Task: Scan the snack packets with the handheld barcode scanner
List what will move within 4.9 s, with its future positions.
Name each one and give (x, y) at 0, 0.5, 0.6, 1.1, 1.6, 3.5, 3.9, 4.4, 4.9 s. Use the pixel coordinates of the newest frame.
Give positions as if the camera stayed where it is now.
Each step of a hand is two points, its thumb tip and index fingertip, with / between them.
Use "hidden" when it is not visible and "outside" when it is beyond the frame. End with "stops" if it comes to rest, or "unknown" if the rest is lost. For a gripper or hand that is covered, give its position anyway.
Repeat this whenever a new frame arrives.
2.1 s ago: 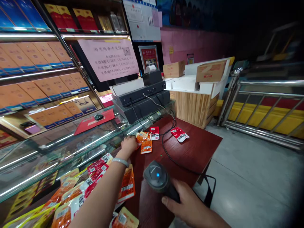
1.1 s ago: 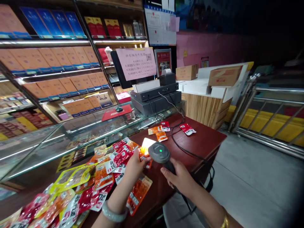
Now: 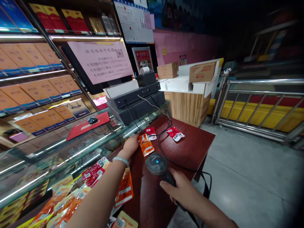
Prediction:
handheld barcode scanner: (160, 168) (159, 173) (153, 178) (132, 209) (151, 190) (160, 182) (167, 170) (168, 166) (144, 194)
orange snack packet: (143, 138) (133, 146) (123, 151) (105, 171) (111, 169) hidden hidden hidden hidden
orange snack packet: (147, 148) (147, 148) (147, 148) (147, 148) (147, 148) (109, 185) hidden hidden hidden
red and white snack packet: (151, 134) (151, 134) (151, 134) (151, 134) (151, 134) (151, 134) (151, 134) (147, 140) (127, 173)
left hand: (139, 141)/(140, 136) (134, 142)/(133, 146) (119, 148)/(123, 150) (92, 178)/(103, 173) (113, 165)/(108, 162) (108, 176)/(99, 175) (147, 141)/(140, 142) (148, 143)/(142, 141) (129, 185)/(123, 180)
right hand: (159, 183)/(158, 179) (158, 189)/(158, 184) (153, 198)/(154, 192) outside/(131, 223) (153, 214)/(152, 201) (162, 202)/(160, 191) (168, 186)/(164, 175) (169, 182)/(165, 169) (145, 223)/(147, 214)

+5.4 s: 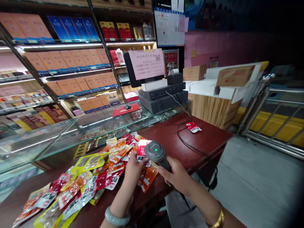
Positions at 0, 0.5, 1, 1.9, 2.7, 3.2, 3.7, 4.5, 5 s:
handheld barcode scanner: (157, 155) (173, 145) (203, 131) (204, 141) (216, 151) (158, 162) (150, 166) (182, 141) (195, 141)
red and white snack packet: (143, 149) (155, 149) stops
red and white snack packet: (193, 127) (193, 127) (193, 122) (219, 140) (186, 132) (133, 153) (126, 158) (164, 127) (183, 125)
left hand: (146, 157)/(141, 155) (146, 140)/(139, 139) (190, 126)/(188, 125) (190, 133)/(189, 128) (182, 131)/(180, 132) (136, 152)/(131, 151) (130, 157)/(127, 160) (165, 130)/(160, 132) (180, 128)/(178, 128)
right hand: (157, 167)/(158, 167) (173, 157)/(176, 156) (201, 138)/(202, 139) (204, 149)/(202, 148) (216, 161)/(212, 159) (157, 176)/(156, 170) (148, 181)/(148, 170) (181, 148)/(179, 148) (194, 147)/(192, 147)

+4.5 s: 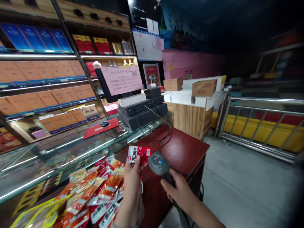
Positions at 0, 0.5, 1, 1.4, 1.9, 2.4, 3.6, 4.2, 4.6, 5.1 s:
handheld barcode scanner: (161, 167) (176, 161) (162, 177) (158, 179) (165, 171) (166, 175) (151, 172) (153, 176) (149, 181) (151, 181)
orange snack packet: (112, 183) (112, 183) (112, 183) (112, 183) (112, 183) (112, 183) hidden (158, 157) stops
red and white snack packet: (133, 180) (133, 180) (133, 180) (143, 176) (150, 165) (151, 150) stops
red and white snack packet: (139, 155) (162, 145) (167, 153) stops
orange snack packet: (130, 181) (130, 181) (130, 181) (130, 181) (130, 181) (130, 181) (130, 181) (130, 181) (131, 183) (139, 177)
left hand: (142, 155)/(137, 157) (161, 147)/(158, 147) (136, 180)/(126, 180) (142, 176)/(137, 172) (150, 166)/(144, 164) (137, 170)/(133, 161) unknown
right hand: (159, 179)/(159, 176) (175, 170)/(174, 169) (163, 189)/(164, 188) (158, 194)/(159, 192) (163, 184)/(164, 182) (165, 188)/(166, 187) (148, 187)/(150, 185) (151, 190)/(153, 188) (148, 195)/(149, 191) (149, 196)/(150, 190)

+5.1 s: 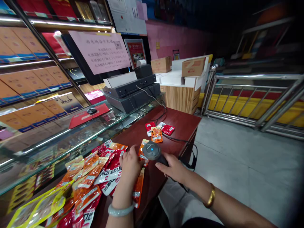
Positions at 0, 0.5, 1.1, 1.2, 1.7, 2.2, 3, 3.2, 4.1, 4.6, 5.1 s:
handheld barcode scanner: (154, 153) (156, 149) (158, 150) (159, 151) (161, 164) (164, 153) (163, 139) (165, 138) (153, 162) (153, 164) (158, 157)
orange snack packet: (143, 150) (141, 146) (145, 135) stops
orange snack packet: (138, 187) (138, 187) (138, 187) (138, 187) (140, 185) (145, 156) (150, 138) (151, 135) (154, 141) stops
red and white snack packet: hidden hidden hidden hidden hidden hidden (127, 171) (127, 171) (127, 171) (131, 174) (137, 156)
left hand: (142, 159)/(135, 147) (141, 152)/(137, 156) (142, 149)/(139, 141) (140, 149)/(137, 140) (138, 184)/(131, 178) (145, 157)/(139, 158) (151, 141)/(148, 138) (151, 141)/(146, 133) (127, 183)/(116, 177) (125, 178)/(123, 179) (133, 157)/(131, 160)
right hand: (155, 165)/(154, 161) (157, 161)/(156, 158) (159, 161)/(159, 160) (160, 162)/(160, 160) (164, 177)/(164, 173) (166, 165)/(164, 161) (165, 148)/(164, 148) (166, 148)/(166, 148) (157, 175)/(157, 170) (156, 177)/(155, 171) (160, 170)/(160, 168)

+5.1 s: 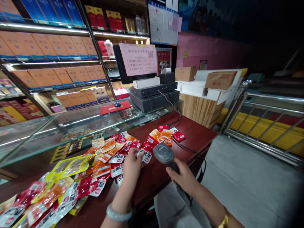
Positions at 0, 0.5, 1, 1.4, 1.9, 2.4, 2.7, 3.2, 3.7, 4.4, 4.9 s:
handheld barcode scanner: (165, 156) (167, 162) (158, 167) (157, 165) (161, 165) (160, 156) (166, 151) (162, 158) (163, 154) (164, 155) (166, 151)
red and white snack packet: (148, 149) (158, 149) (158, 149) (158, 149) (158, 149) hidden hidden hidden hidden hidden hidden
red and white snack packet: hidden (136, 159) (136, 159) (138, 167) (142, 165) (145, 154) (154, 140) (154, 132) stops
red and white snack packet: hidden hidden hidden hidden hidden (135, 151) (135, 151) (135, 151) (141, 147) (148, 151) (154, 143)
orange snack packet: (132, 139) (132, 139) (132, 139) (132, 139) (132, 139) (132, 139) (132, 139) (132, 139) (134, 140) (139, 143) (139, 143)
left hand: (143, 150)/(141, 152) (137, 170)/(136, 161) (143, 170)/(140, 158) (138, 172)/(133, 170) (142, 169)/(134, 164) (144, 160)/(138, 156) (153, 151)/(149, 144) (134, 153)/(136, 144) (142, 141)/(139, 143) (154, 155)/(150, 152) (157, 145)/(155, 141)
right hand: (165, 167)/(165, 166) (166, 174)/(169, 175) (159, 181)/(160, 179) (157, 179)/(159, 178) (161, 176)/(162, 175) (160, 168)/(162, 169) (165, 162)/(167, 163) (163, 169)/(165, 170) (162, 165)/(163, 165) (163, 167)/(164, 167) (165, 161)/(165, 162)

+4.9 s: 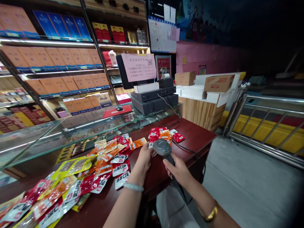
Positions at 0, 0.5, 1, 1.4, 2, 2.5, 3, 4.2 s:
handheld barcode scanner: (164, 150) (165, 154) (161, 149) (162, 149) (163, 156) (153, 167) (154, 175) (149, 180)
red and white snack packet: (153, 143) (154, 150) stops
orange snack packet: (139, 143) (142, 143) (145, 143) (149, 144) (152, 142) stops
red and white snack packet: (122, 179) (122, 179) (122, 179) (122, 179) (122, 179) (122, 179) (125, 190) (131, 176)
left hand: (156, 146)/(154, 142) (139, 146)/(136, 143) unknown
right hand: (163, 159)/(164, 162) (164, 163)/(166, 165) (160, 158)/(161, 159) (161, 158)/(162, 160) (162, 166)/(164, 169) (154, 180)/(154, 175) (154, 190)/(154, 185) (149, 197)/(147, 185)

